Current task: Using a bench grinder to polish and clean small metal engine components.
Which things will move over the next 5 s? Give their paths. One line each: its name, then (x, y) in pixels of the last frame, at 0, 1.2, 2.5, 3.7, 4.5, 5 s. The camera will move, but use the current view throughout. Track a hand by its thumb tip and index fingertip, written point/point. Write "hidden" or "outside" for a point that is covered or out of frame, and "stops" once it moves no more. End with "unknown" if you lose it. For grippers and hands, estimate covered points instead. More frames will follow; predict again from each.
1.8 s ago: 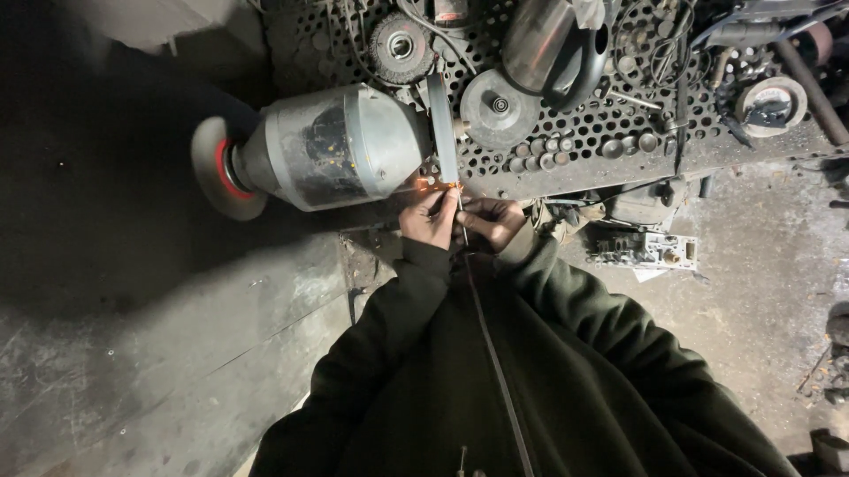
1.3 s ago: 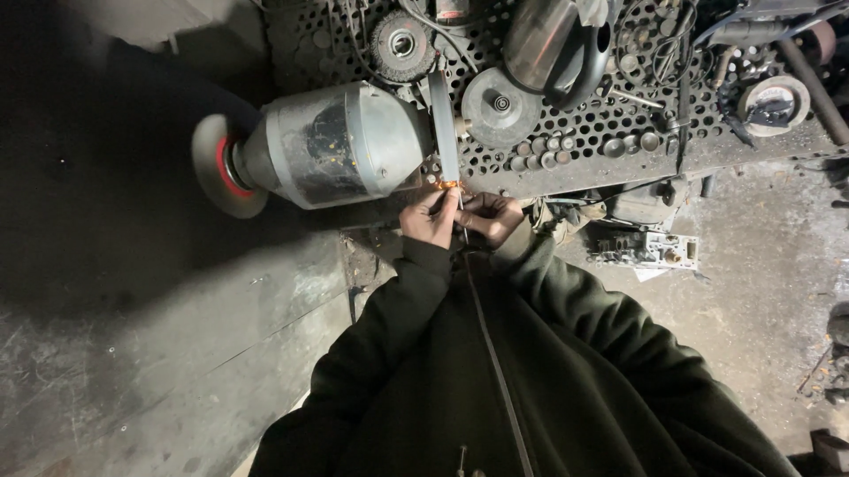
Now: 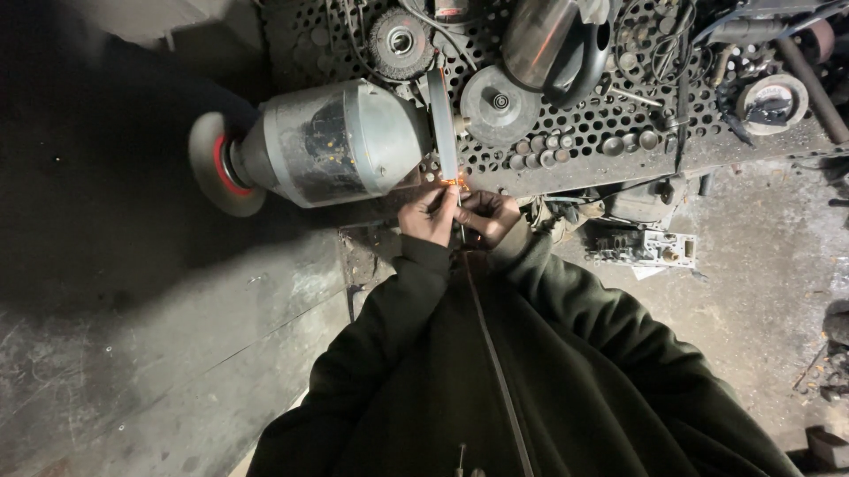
small metal engine valve: (460, 213) (464, 214) (461, 196) (463, 201) (469, 213) (499, 231)
left hand: (454, 189)/(458, 192) (457, 212)/(464, 205) (454, 197)/(456, 192) (458, 201)/(458, 194) (459, 214)/(463, 203) (490, 224)/(493, 217)
right hand: (456, 213)/(457, 212) (461, 228)/(453, 218) (458, 209)/(465, 202) (460, 210)/(474, 207) (469, 227)/(466, 221) (500, 243)/(511, 239)

